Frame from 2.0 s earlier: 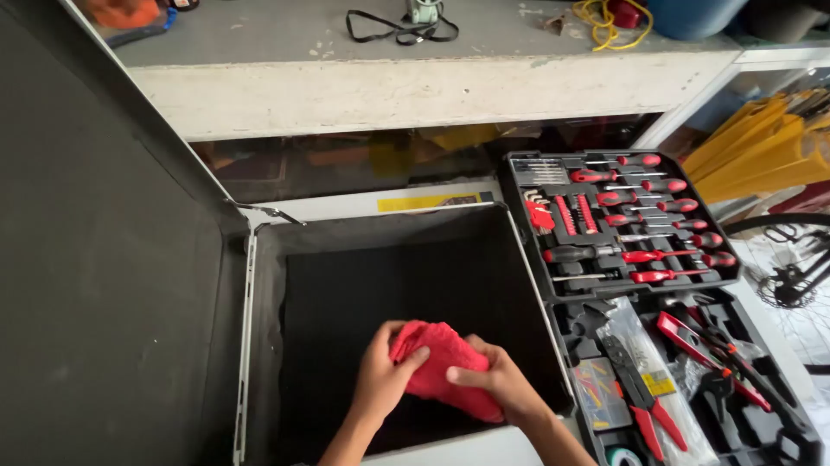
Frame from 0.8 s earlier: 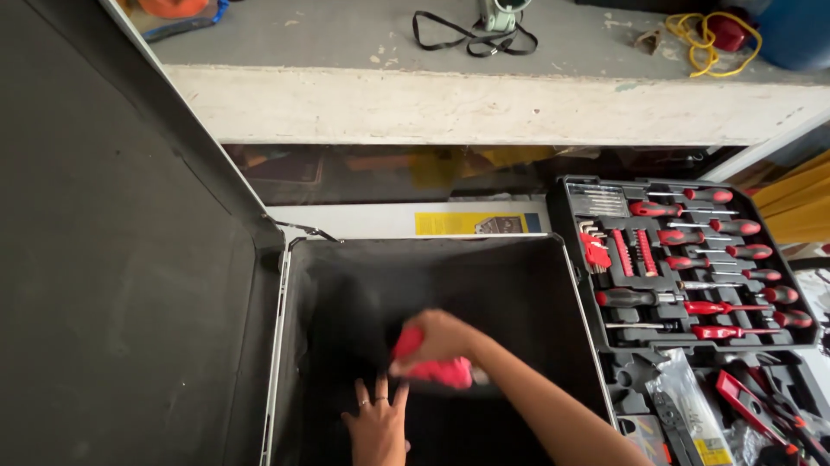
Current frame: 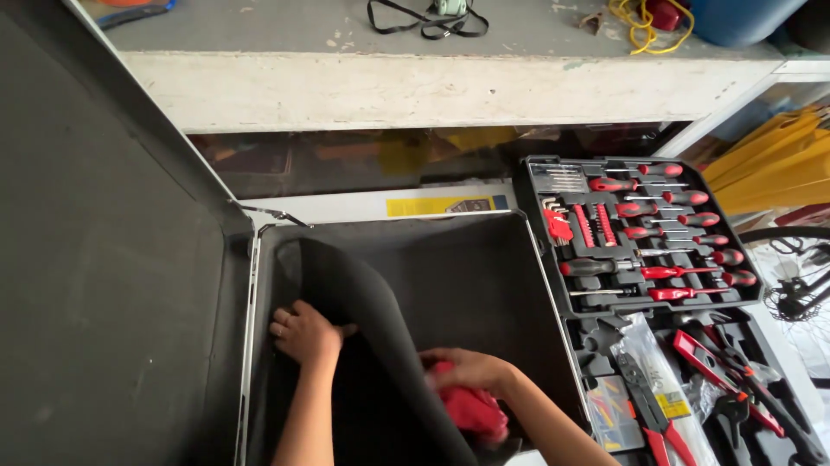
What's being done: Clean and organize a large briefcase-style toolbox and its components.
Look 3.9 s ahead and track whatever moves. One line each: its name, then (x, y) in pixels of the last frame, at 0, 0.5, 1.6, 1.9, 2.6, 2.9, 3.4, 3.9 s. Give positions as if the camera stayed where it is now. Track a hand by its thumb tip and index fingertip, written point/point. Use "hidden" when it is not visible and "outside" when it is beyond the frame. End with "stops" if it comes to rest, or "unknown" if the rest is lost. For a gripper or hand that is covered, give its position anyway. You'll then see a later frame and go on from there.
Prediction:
red cleaning cloth: (469, 406) (518, 343) outside outside outside (824, 443) (772, 421) (787, 420)
black foam liner sheet: (357, 349) (409, 348) (708, 368) (752, 350) (766, 309) (750, 347) (643, 302) (707, 241)
left hand: (351, 329)/(298, 311) (350, 278)/(335, 245) (577, 256)/(601, 265) (667, 229)/(686, 218) (631, 231)/(645, 205) (767, 378)/(772, 315) (635, 226)/(642, 211) (546, 265)/(585, 251)
right hand: (422, 380)/(419, 363) (502, 322)/(497, 304) outside/(822, 363) outside outside (766, 373)/(781, 360) (794, 365)/(783, 346) (801, 371)/(780, 347)

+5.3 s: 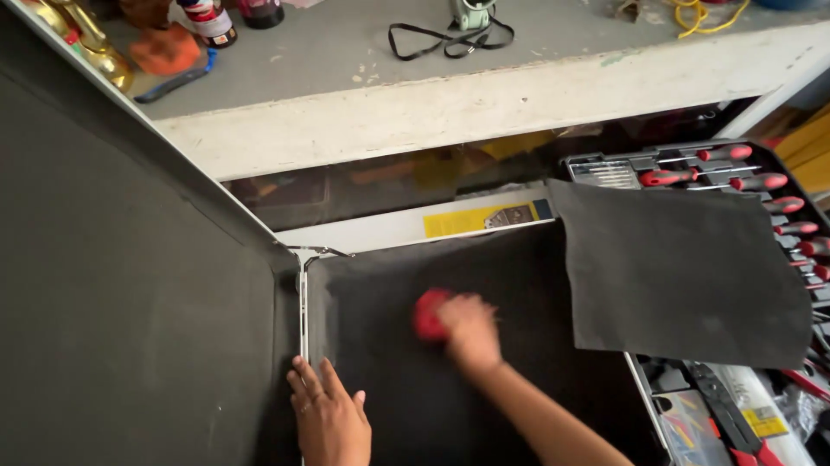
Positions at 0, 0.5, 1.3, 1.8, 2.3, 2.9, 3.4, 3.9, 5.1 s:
red cleaning cloth: (434, 316) (343, 300) (415, 409) (382, 390) (388, 464) (447, 425) (562, 390) (544, 451) (799, 443)
left hand: (360, 392)/(320, 356) (356, 391)/(311, 357) (386, 321)/(384, 286) (371, 321)/(392, 291) (373, 328)/(391, 291) (397, 371)/(392, 294) (398, 371)/(392, 295) (399, 370)/(392, 297) (594, 433)/(610, 435)
right hand: (454, 332)/(441, 316) (358, 310)/(348, 285) (445, 415)/(414, 398) (402, 412)/(382, 389) outside (482, 440)/(452, 446) (592, 399)/(576, 383) outside/(525, 461) (818, 443)/(817, 411)

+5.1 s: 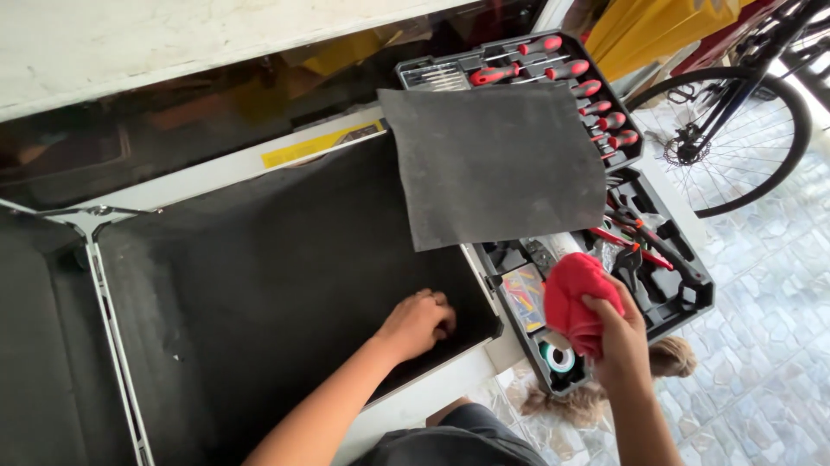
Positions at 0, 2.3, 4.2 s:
red cleaning cloth: (578, 300) (462, 252) (453, 261)
large briefcase-style toolbox: (292, 311) (265, 322) (233, 333)
left hand: (441, 338)/(454, 336) outside unknown
right hand: (589, 296)/(590, 271) (421, 239)/(439, 226) (416, 244)/(423, 241)

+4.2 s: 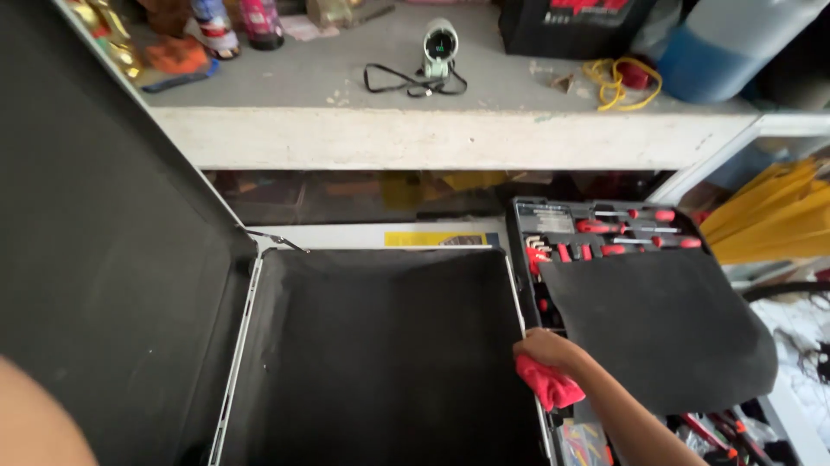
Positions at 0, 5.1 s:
red cleaning cloth: (549, 382) (530, 378)
large briefcase-style toolbox: (385, 362) (384, 285)
right hand: (516, 352)/(523, 352) (515, 335)/(529, 351)

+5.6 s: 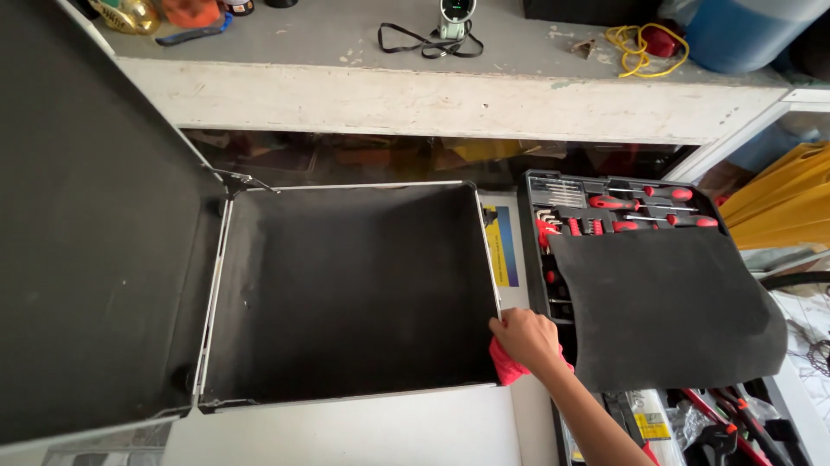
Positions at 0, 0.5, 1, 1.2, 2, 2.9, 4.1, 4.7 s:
red cleaning cloth: (511, 361) (510, 375) (513, 383) (519, 396) (417, 306) (498, 299) (534, 361) (534, 361)
black foam liner sheet: (669, 308) (669, 308) (669, 308) (669, 308) (669, 308) (669, 308) (669, 308) (578, 325)
large briefcase-style toolbox: (353, 291) (352, 301) (353, 301) (357, 311) (358, 300) stops
right hand: (494, 319)/(506, 331) (493, 331)/(508, 345) (493, 340)/(510, 355) (496, 351)/(512, 366) (400, 321)/(408, 283) (498, 324)/(510, 300) (542, 339)/(561, 338) (484, 344)/(486, 326)

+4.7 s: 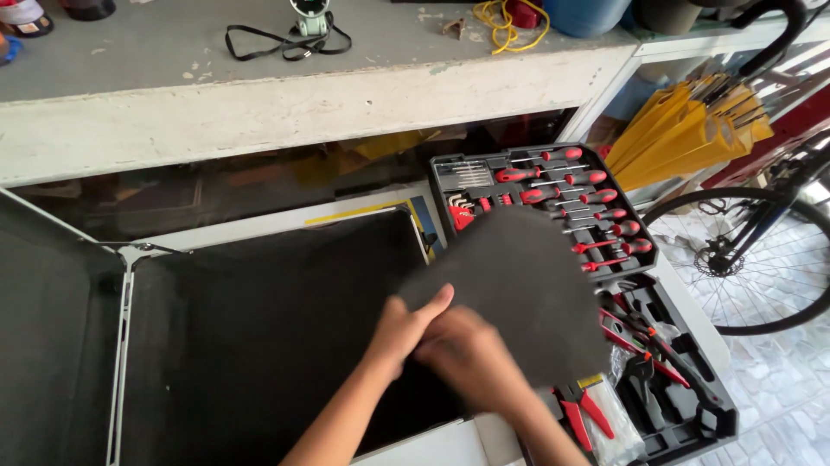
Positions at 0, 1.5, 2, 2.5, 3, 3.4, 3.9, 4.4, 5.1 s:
black foam liner sheet: (512, 298) (314, 361) (319, 352) (309, 333) stops
red-handled crimping pliers: (575, 401) (575, 401) (575, 401) (575, 401) (575, 401) (575, 401) (567, 362) (555, 343) (520, 236)
long black and red hand tool: (668, 349) (668, 349) (668, 349) (668, 349) (668, 349) (668, 349) (668, 349) (668, 349) (674, 333)
left hand: (447, 295)/(444, 300) (215, 367)/(207, 340) (228, 365)/(218, 330) (297, 384)/(274, 309) (302, 393)/(268, 314) (301, 386)/(272, 310) (497, 334)/(497, 321) (539, 323)/(530, 321) (508, 235)/(498, 220)
right hand: (426, 355)/(424, 336) (388, 312)/(411, 291) (409, 300)/(402, 290) (345, 361)/(365, 296) (354, 347)/(365, 311) (541, 363)/(540, 352) (550, 374)/(572, 354) (560, 350)/(562, 334) (676, 343)/(689, 340)

